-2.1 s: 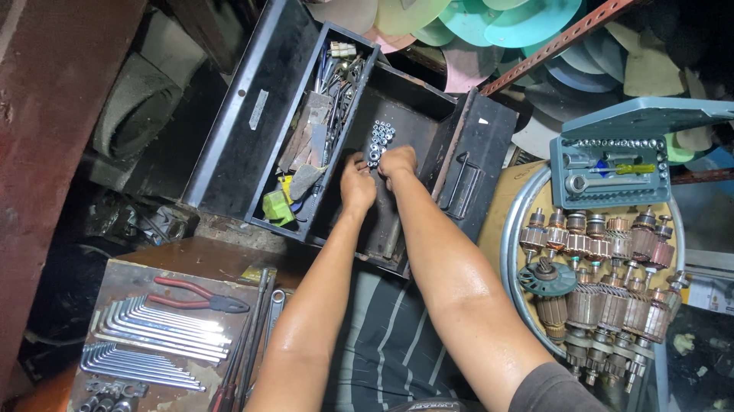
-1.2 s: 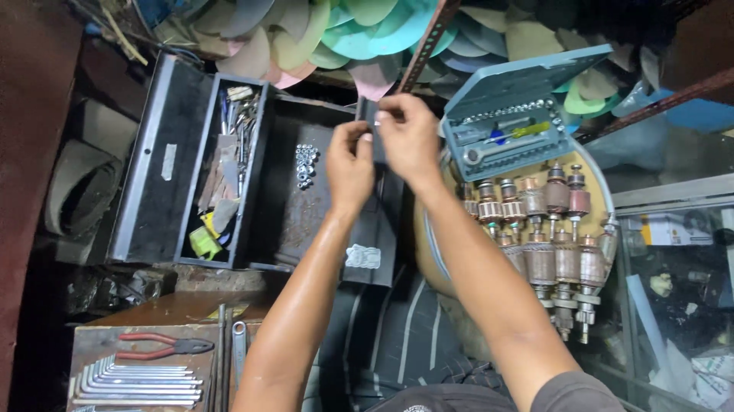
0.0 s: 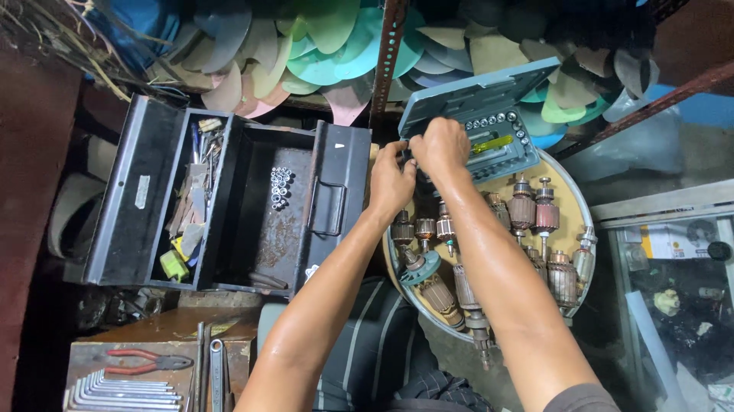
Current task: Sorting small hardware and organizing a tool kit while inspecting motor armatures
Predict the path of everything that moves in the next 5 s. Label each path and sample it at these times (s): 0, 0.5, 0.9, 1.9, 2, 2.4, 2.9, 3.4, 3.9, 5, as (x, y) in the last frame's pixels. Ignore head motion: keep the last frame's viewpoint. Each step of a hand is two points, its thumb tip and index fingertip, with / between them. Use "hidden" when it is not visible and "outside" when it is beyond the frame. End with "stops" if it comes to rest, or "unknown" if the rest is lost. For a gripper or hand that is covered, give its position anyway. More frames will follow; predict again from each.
small chrome socket: hidden (371, 158) (295, 178) (289, 203) (290, 204) (291, 202) hidden hidden hidden hidden
left hand: (411, 163)/(404, 145) (372, 166)/(370, 153) (290, 185)/(287, 176) (290, 213)/(292, 206) (288, 215)/(289, 204) (286, 215)/(281, 201) (268, 195)/(264, 182) (369, 178)/(369, 164) (420, 164)/(417, 143) (394, 166)/(392, 152)
right hand: (421, 142)/(431, 141) (379, 157)/(381, 150) (302, 177)/(303, 168) (299, 196)/(300, 200) (298, 195)/(299, 199) (298, 194)/(300, 197) (276, 185)/(275, 177) (391, 158)/(389, 144) (421, 138)/(429, 132) (410, 161)/(415, 156)

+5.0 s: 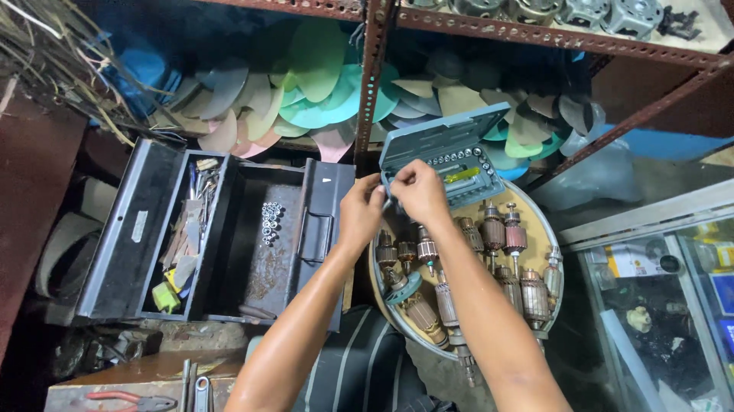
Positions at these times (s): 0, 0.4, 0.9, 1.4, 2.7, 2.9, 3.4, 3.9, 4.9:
grey-brown metal rod: (258, 312) (258, 312) (258, 312) (258, 312) hidden hidden (265, 290) (177, 351) outside
small chrome socket: (389, 185) (307, 207) (254, 227) (282, 237) (281, 239) (281, 239) hidden hidden hidden
left hand: (380, 190)/(378, 178) (304, 210)/(304, 201) (241, 231)/(255, 231) (270, 239)/(278, 238) (271, 254)/(284, 259) (282, 263)/(294, 259) (283, 278)/(274, 267) (196, 351)/(190, 342) outside
right hand: (395, 186)/(399, 182) (315, 208)/(313, 198) (265, 229)/(265, 224) (301, 237)/(302, 240) (306, 235)/(312, 237) (294, 232)/(298, 235) (258, 243)/(254, 230) (203, 289)/(210, 277) (189, 411)/(183, 401)

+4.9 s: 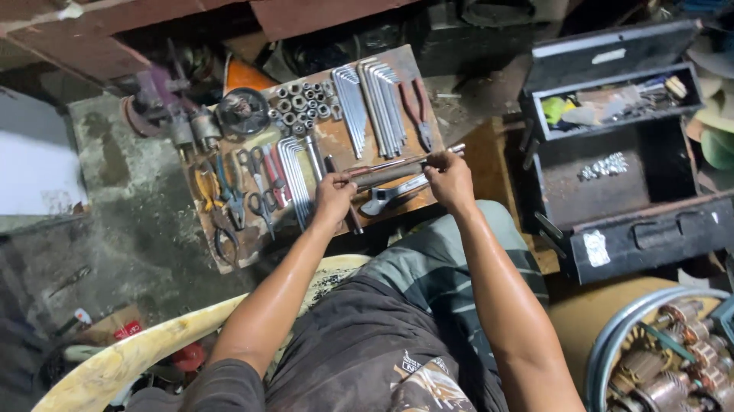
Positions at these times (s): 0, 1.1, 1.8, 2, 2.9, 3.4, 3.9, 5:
grey-brown metal rod: (388, 174) (396, 125) (385, 79) (389, 81) (389, 79) (393, 78) (404, 78) (397, 84)
left hand: (355, 182)/(348, 174) (399, 111)/(386, 89) (385, 66)/(372, 46) (384, 60)/(376, 48) (382, 66)/(374, 54) (387, 62)/(377, 48) (423, 76)/(415, 60) (638, 308)/(644, 298)
right hand: (426, 170)/(427, 160) (401, 169)/(405, 156) (398, 116)/(402, 106) (398, 117)/(402, 107) (403, 112)/(403, 104) (406, 116)/(406, 103) (418, 126)/(428, 105) (687, 335)/(697, 329)

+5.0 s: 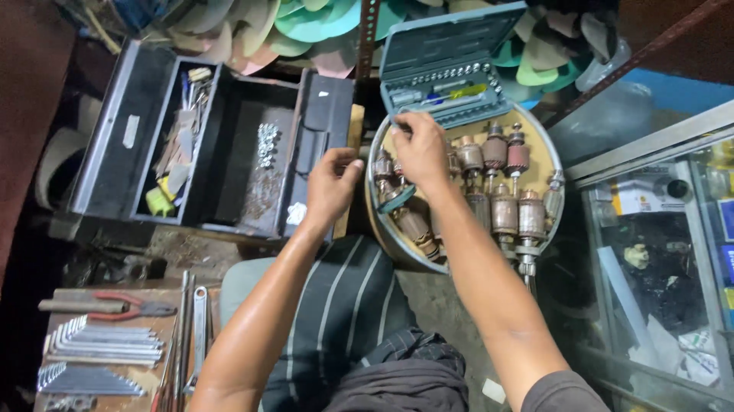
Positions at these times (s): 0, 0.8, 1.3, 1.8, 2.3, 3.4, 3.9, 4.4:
small chrome socket: hidden hidden (402, 99) (297, 124) (254, 153) (287, 165) hidden hidden
left hand: (360, 165)/(356, 153) (413, 114)/(407, 100) (392, 114)/(394, 97) (299, 134)/(294, 124) (253, 167)/(250, 155) (275, 181)/(270, 170) (265, 171)/(264, 160) (312, 128)/(311, 113)
right hand: (394, 134)/(392, 121) (419, 92)/(426, 90) (405, 104)/(408, 100) (306, 125)/(308, 119) (262, 153)/(262, 155) (293, 165)/(302, 159) (273, 154)/(279, 151) (325, 113)/(322, 105)

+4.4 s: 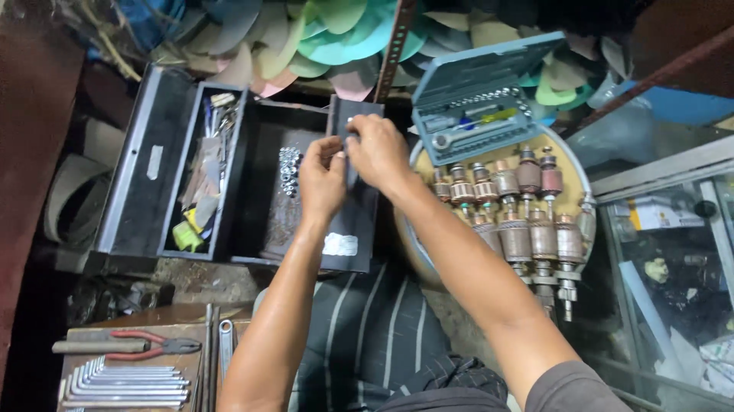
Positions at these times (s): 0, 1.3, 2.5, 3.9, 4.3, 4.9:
small chrome socket: hidden (521, 116) (390, 159) (292, 181) (285, 178) hidden
left hand: (341, 157)/(340, 141) (524, 147)/(523, 135) (382, 157)/(387, 154) (275, 190)/(293, 196) (274, 189)/(290, 197) (266, 176)/(268, 169)
right hand: (354, 141)/(350, 132) (527, 124)/(527, 124) (397, 170)/(396, 157) (290, 189)/(294, 189) (285, 186)/(286, 188) (277, 173)/(273, 167)

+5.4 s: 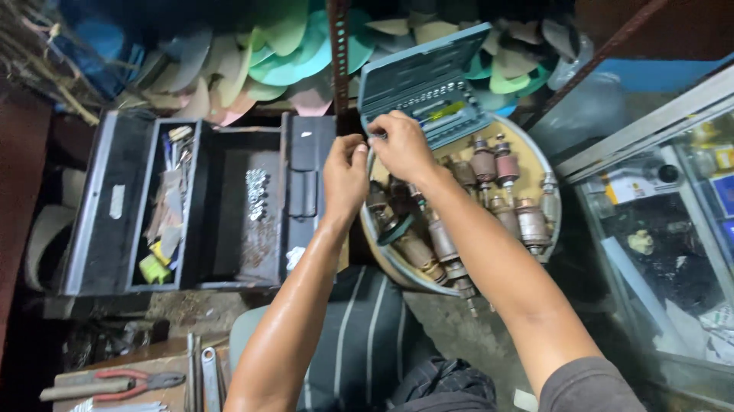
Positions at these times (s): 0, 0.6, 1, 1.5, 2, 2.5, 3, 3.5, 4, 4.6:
small chrome socket: hidden hidden hidden hidden (385, 126) (241, 179) (266, 202) (279, 208) (277, 209) hidden
left hand: (361, 148)/(361, 138) (435, 124)/(431, 112) (430, 117)/(428, 107) (427, 124)/(424, 112) (381, 131)/(378, 126) (243, 179)/(242, 177) (235, 207)/(261, 210) (250, 209)/(272, 213) (257, 209)/(273, 213) (230, 181)/(250, 180)
right hand: (374, 143)/(370, 133) (448, 103)/(446, 94) (438, 98)/(439, 95) (434, 106)/(438, 96) (386, 133)/(390, 126) (243, 187)/(243, 181) (271, 208)/(274, 202) (285, 212)/(291, 203) (284, 208)/(294, 200) (251, 182)/(247, 166)

